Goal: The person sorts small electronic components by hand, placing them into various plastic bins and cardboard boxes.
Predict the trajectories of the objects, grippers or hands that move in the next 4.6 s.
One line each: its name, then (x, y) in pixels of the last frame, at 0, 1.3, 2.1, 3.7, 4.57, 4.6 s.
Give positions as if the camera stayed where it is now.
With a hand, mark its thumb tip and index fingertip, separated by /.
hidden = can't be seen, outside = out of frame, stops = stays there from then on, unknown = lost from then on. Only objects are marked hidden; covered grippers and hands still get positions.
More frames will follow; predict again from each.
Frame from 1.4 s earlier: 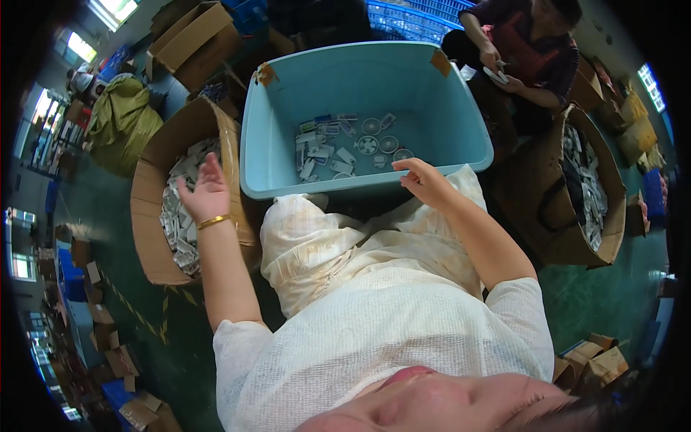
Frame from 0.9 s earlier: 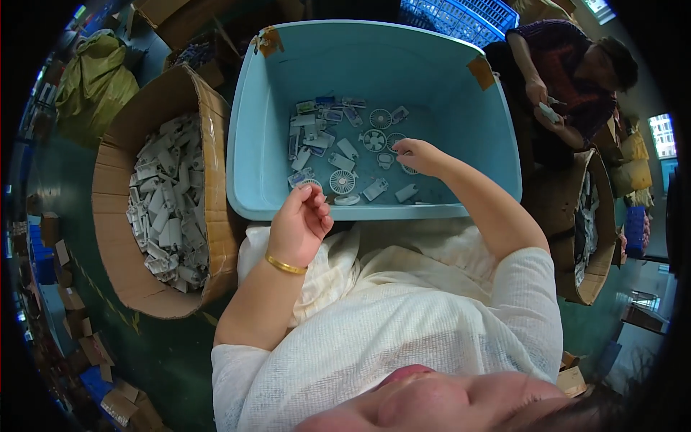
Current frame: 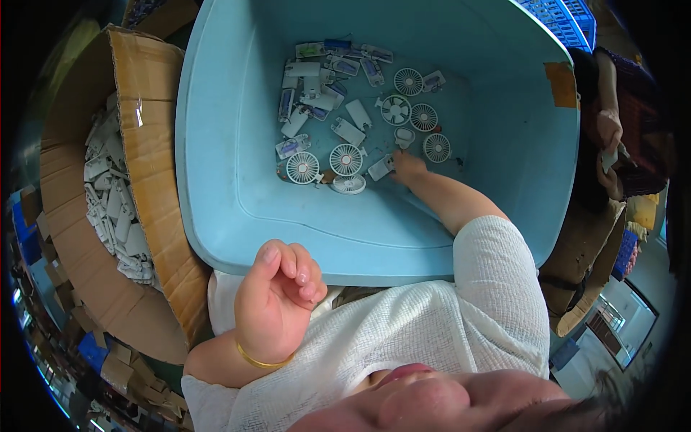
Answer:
white plastic fan handle casing: (381, 167) (411, 178) (529, 300) (484, 205) (513, 239) (522, 247)
purple cylindrical battery: hidden (410, 178) (525, 280) hidden hidden hidden
left hand: (274, 247)/(285, 276) (279, 256)/(295, 278) (383, 234)/(376, 212) (329, 246)/(338, 222) (344, 234)/(347, 204) (355, 235)/(362, 206)
right hand: (397, 177)/(400, 160) (406, 173)/(410, 176) (540, 285)/(530, 272) (464, 220)/(465, 214) (508, 240)/(507, 234) (515, 248)/(516, 241)

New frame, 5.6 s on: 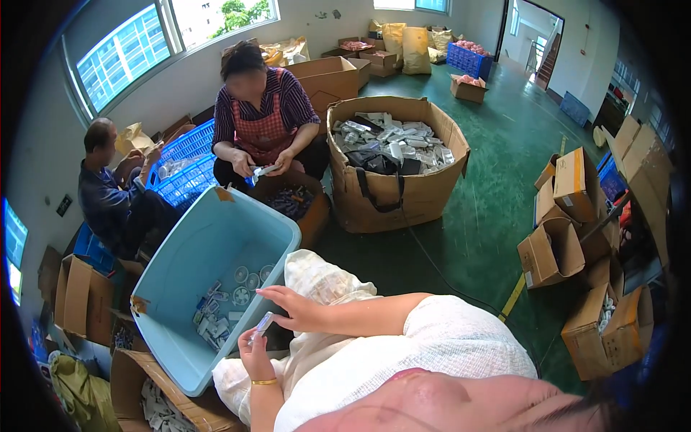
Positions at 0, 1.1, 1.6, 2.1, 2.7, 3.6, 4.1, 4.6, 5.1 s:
white plastic fan handle casing: (260, 328) (278, 340) (271, 338) (274, 335) (260, 340) hidden hidden hidden hidden
purple cylindrical battery: (263, 323) (274, 330) (272, 327) (277, 330) (277, 192) hidden hidden hidden hidden
left hand: (256, 335)/(251, 328) (259, 333)/(274, 327) (252, 334)/(268, 325) (260, 331)/(267, 323) (246, 336)/(257, 330) (200, 365)/(202, 350) (256, 368)/(257, 352) (242, 366)/(249, 363) (240, 366)/(246, 362)
right hand: (273, 314)/(260, 298) (272, 313)/(273, 313) (273, 311)/(273, 307) (282, 332)/(280, 326) (282, 196)/(293, 178) (276, 264)/(264, 260) (270, 291)/(267, 289) (261, 323)/(256, 327) (264, 322)/(254, 319)

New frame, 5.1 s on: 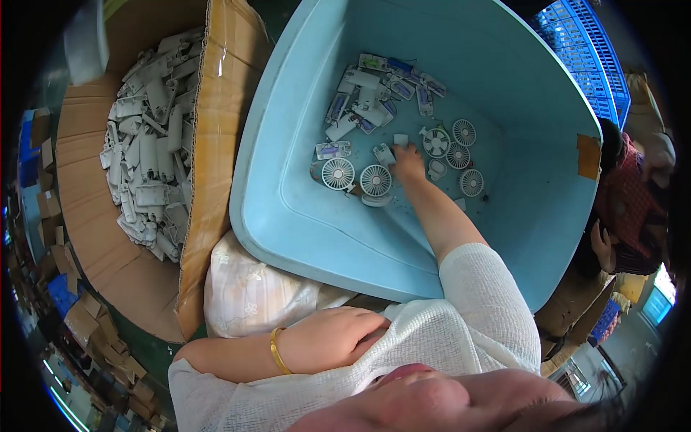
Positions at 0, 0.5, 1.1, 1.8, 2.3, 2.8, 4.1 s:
white plastic fan handle casing: (401, 141) (395, 141) (401, 154) (407, 273) (550, 341) (510, 281) (510, 281)
left hand: (378, 342)/(382, 330) (382, 339)/(385, 327) (388, 353)/(397, 337) (411, 324)/(414, 310) (413, 280)/(411, 276) (414, 281)/(411, 275) (421, 271)/(442, 258)
right hand: (395, 167)/(396, 147) (390, 153)/(402, 146) (414, 160)/(410, 150) (412, 356)/(432, 339) outside (430, 325)/(436, 325) (455, 255)/(461, 245)

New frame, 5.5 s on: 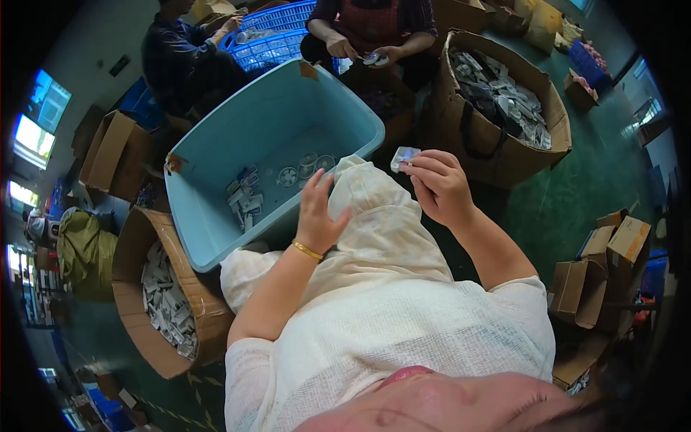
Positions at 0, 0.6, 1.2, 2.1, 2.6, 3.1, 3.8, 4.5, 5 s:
white plastic fan handle casing: (405, 159) (298, 235) (312, 229) (319, 237) (309, 233) (321, 237) (297, 239) (275, 237) hidden
purple cylindrical battery: (405, 159) (302, 238) (314, 233) (323, 221) (320, 233) (326, 232) (406, 167) hidden hidden
left hand: (344, 207)/(329, 176) (293, 232)/(305, 214) (301, 225)/(314, 220) (301, 223)/(322, 221) (293, 225)/(308, 220) (307, 224)/(321, 222) (281, 228)/(300, 226) (261, 230)/(273, 224) (177, 256)/(187, 235)
right hand: (417, 176)/(409, 170) (319, 240)/(312, 225) (320, 255)/(317, 248) (334, 197)/(336, 198) (319, 241)/(319, 230) (333, 237)/(339, 232) (408, 171)/(409, 175) (353, 154)/(348, 140) (346, 177)/(343, 173)

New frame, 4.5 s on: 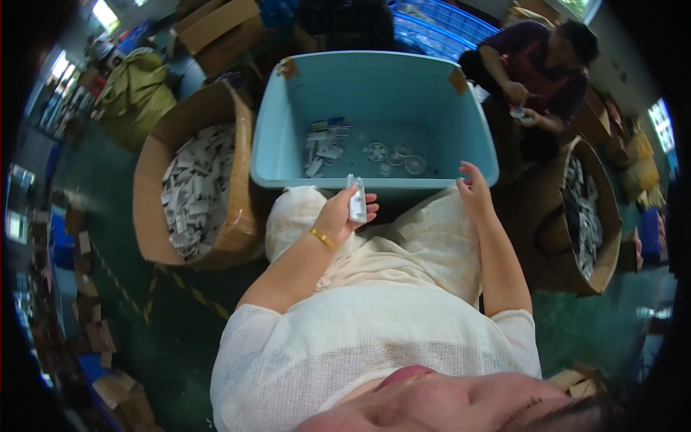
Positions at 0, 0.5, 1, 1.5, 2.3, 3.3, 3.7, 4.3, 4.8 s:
white plastic fan handle casing: hidden hidden (327, 164) (334, 177) (327, 161) hidden hidden (459, 200) (459, 200)
left hand: (349, 186)/(361, 188) (253, 153)/(275, 141) (349, 194)/(355, 195) (322, 203)/(330, 208) (325, 208)/(331, 205) (375, 204)/(373, 200) (365, 220)/(363, 212) (362, 228)/(367, 218) (381, 197)/(386, 181)
right hand: (461, 180)/(464, 165) (446, 194)/(444, 189) (426, 162)/(419, 158) (340, 188)/(334, 186) (345, 165)/(346, 167) unknown

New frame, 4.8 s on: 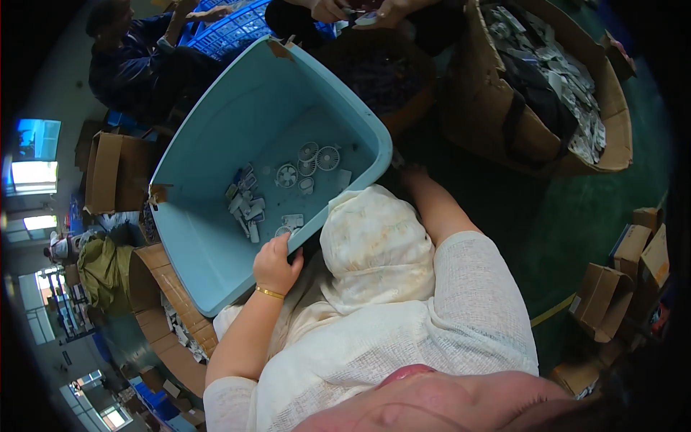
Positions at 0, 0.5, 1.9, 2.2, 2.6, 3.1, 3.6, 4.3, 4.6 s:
white plastic fan handle casing: (397, 160) hidden (294, 236) (304, 233) (317, 237) (309, 235) (293, 238) (297, 224) (166, 293)
purple cylindrical battery: hidden hidden (279, 275) (286, 269) (296, 266) (292, 282) (294, 277) hidden hidden
left hand: (298, 250)/(288, 235) (296, 260)/(291, 241) (257, 273)/(283, 257) (268, 268)/(296, 260) (277, 272)/(309, 271) (275, 265)/(301, 267) (257, 265)/(282, 257) (254, 261)/(277, 250) (161, 325)/(163, 290)
right hand: (401, 179)/(401, 171) (387, 167)/(390, 164) (297, 298)/(290, 292) (300, 270)/(300, 268) (302, 251)/(301, 245) (303, 284)/(295, 279) (301, 280)/(300, 272) (326, 219)/(306, 193) (331, 219)/(315, 199)

